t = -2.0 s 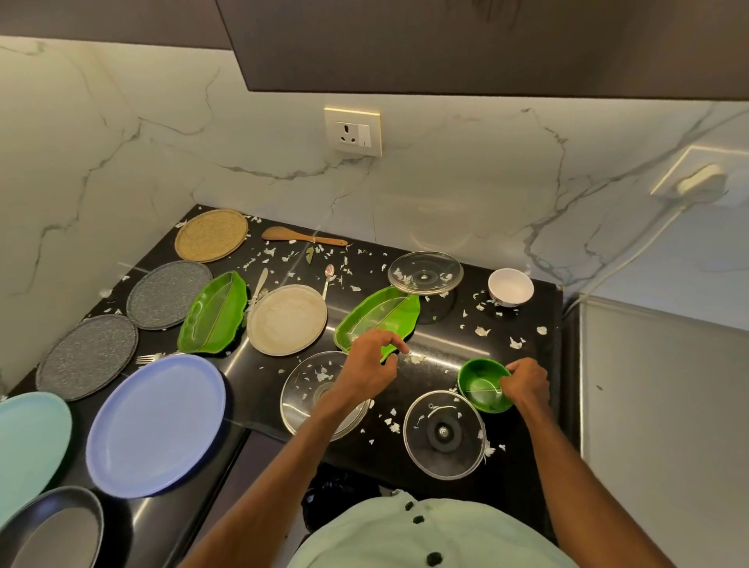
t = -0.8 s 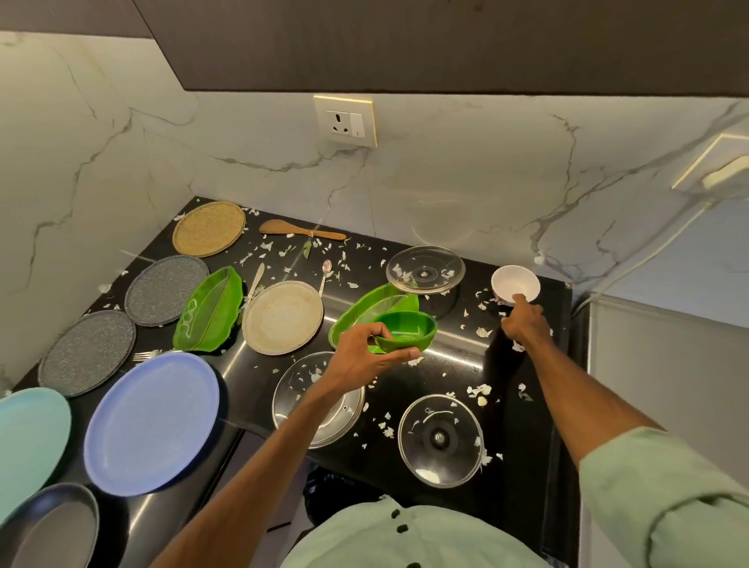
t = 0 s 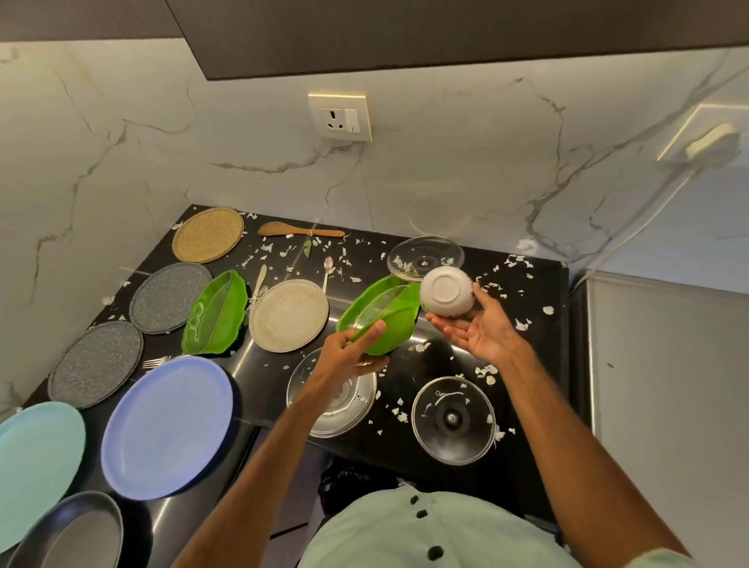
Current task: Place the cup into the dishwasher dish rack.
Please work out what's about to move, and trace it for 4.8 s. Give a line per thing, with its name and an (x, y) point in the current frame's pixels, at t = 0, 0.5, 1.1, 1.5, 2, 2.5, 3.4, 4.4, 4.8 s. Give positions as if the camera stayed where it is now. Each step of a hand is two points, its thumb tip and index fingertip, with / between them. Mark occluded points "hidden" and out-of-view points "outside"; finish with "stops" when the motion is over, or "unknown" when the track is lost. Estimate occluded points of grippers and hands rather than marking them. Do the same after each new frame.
small green bowl: (389, 329) (357, 347) (368, 465) (507, 553) outside outside outside outside outside
small white floral cup: (447, 292) (433, 337) (436, 497) outside outside outside outside outside outside
left hand: (383, 329)/(384, 340) (328, 339)/(364, 356) (330, 508)/(366, 460) outside outside outside outside outside outside
right hand: (475, 285)/(445, 308) (457, 326)/(423, 347) (454, 509)/(443, 487) outside outside outside outside outside outside

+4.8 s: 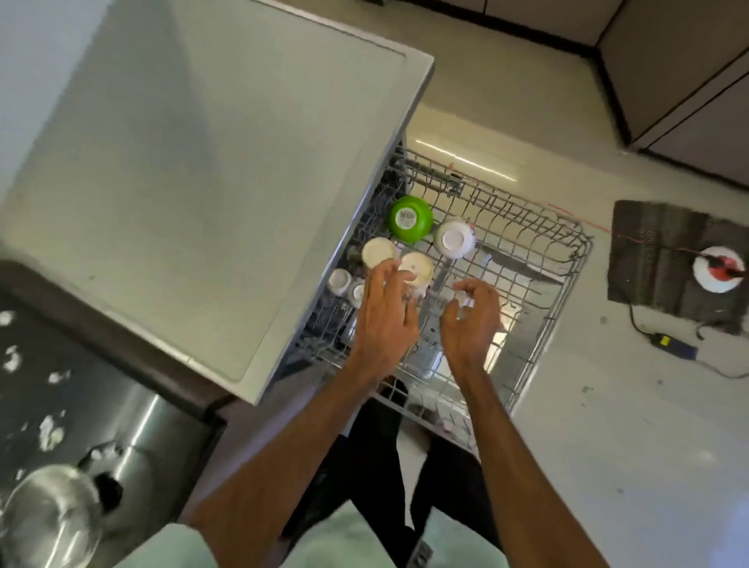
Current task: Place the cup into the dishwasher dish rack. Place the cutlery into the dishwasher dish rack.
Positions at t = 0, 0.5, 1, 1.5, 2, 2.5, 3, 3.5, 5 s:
left hand: (411, 299)/(412, 278) (255, 529)/(252, 542) outside outside outside outside outside outside outside
right hand: (454, 304)/(456, 287) (327, 445)/(319, 436) outside outside outside outside outside outside outside

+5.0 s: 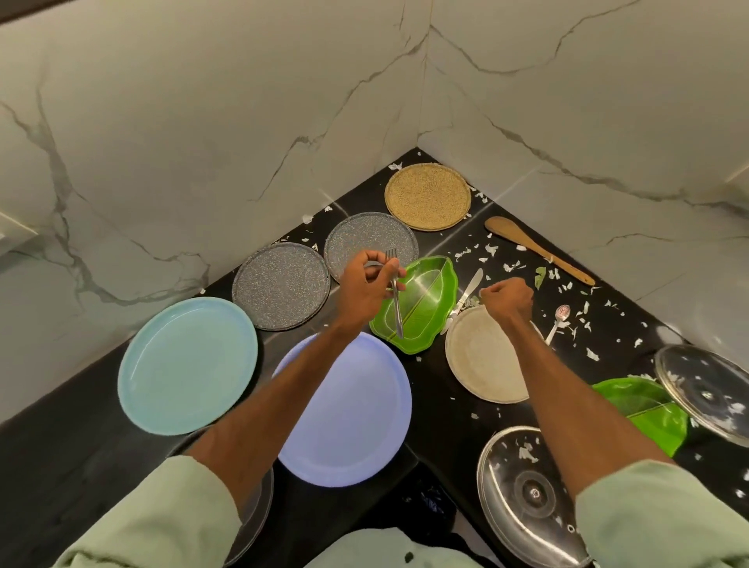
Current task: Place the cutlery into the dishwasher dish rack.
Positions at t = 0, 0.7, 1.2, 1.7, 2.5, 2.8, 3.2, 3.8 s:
metal fork: (396, 293) (381, 298) (383, 296) (392, 295) (418, 327) (477, 390) (578, 545) outside
metal table knife: (462, 300) (461, 302) (466, 282) (481, 264) (506, 379) (552, 484) outside outside
left hand: (394, 262)/(388, 265) (377, 265)/(371, 267) (380, 262)/(373, 265) (388, 264)/(382, 267) (420, 327)/(423, 332) (482, 410)/(492, 415) outside outside
right hand: (486, 293)/(485, 295) (473, 275)/(489, 275) (478, 267)/(486, 266) (500, 235)/(500, 234) (528, 332)/(518, 335) (562, 457)/(545, 437) outside outside

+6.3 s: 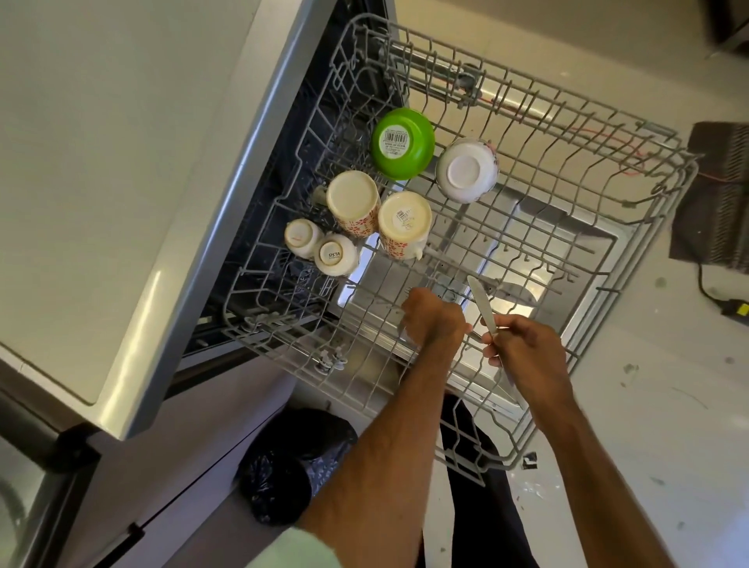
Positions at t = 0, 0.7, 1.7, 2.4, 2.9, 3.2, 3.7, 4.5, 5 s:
metal fork: (466, 331) (450, 323) (432, 319) (432, 319) (432, 319) (432, 319) (432, 319) hidden hidden
metal table knife: (491, 326) (493, 323) (439, 303) (449, 303) (457, 305) (457, 307) (449, 308) hidden hidden
left hand: (444, 306)/(427, 300) (444, 333)/(449, 310) (408, 284)/(411, 273) (409, 278)/(410, 274) (417, 287)/(409, 281) (417, 286)/(405, 278) (397, 283)/(396, 277) outside outside
right hand: (502, 334)/(486, 320) (501, 330)/(494, 313) (456, 315)/(445, 304) (492, 342)/(483, 320) (501, 356)/(499, 330) (497, 354)/(494, 326) (501, 354)/(496, 340) outside outside

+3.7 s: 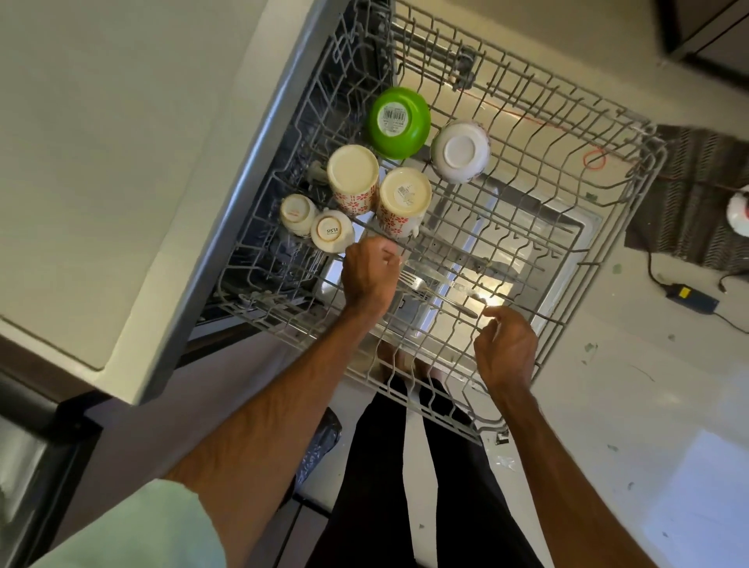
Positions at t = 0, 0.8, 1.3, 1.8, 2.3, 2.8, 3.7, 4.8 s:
left hand: (396, 259)/(395, 253) outside outside outside outside outside outside outside
right hand: (494, 326)/(489, 313) outside outside outside outside outside outside outside

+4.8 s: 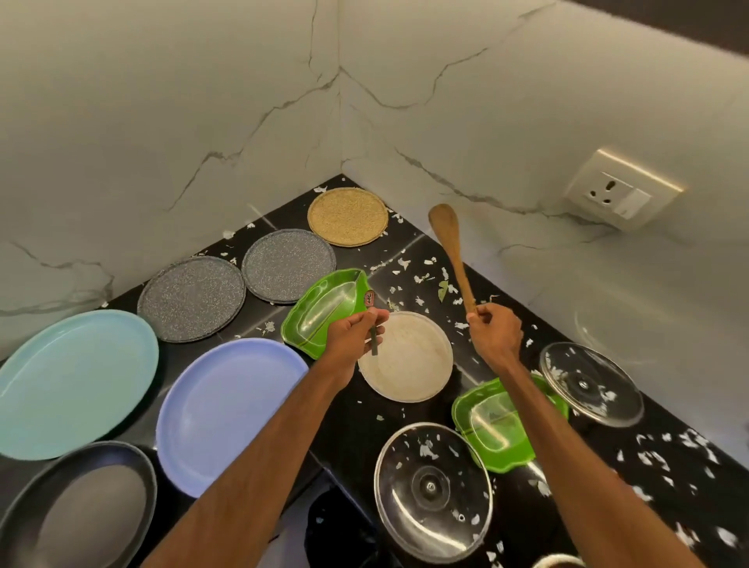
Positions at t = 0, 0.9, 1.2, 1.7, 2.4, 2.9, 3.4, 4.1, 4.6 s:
small metal spoon: (372, 320) outside outside outside outside outside outside outside outside
wooden spatula: (458, 263) outside outside hidden outside outside outside outside outside
left hand: (376, 313)/(387, 315) outside outside outside outside outside outside outside outside
right hand: (471, 314)/(470, 315) outside outside unknown

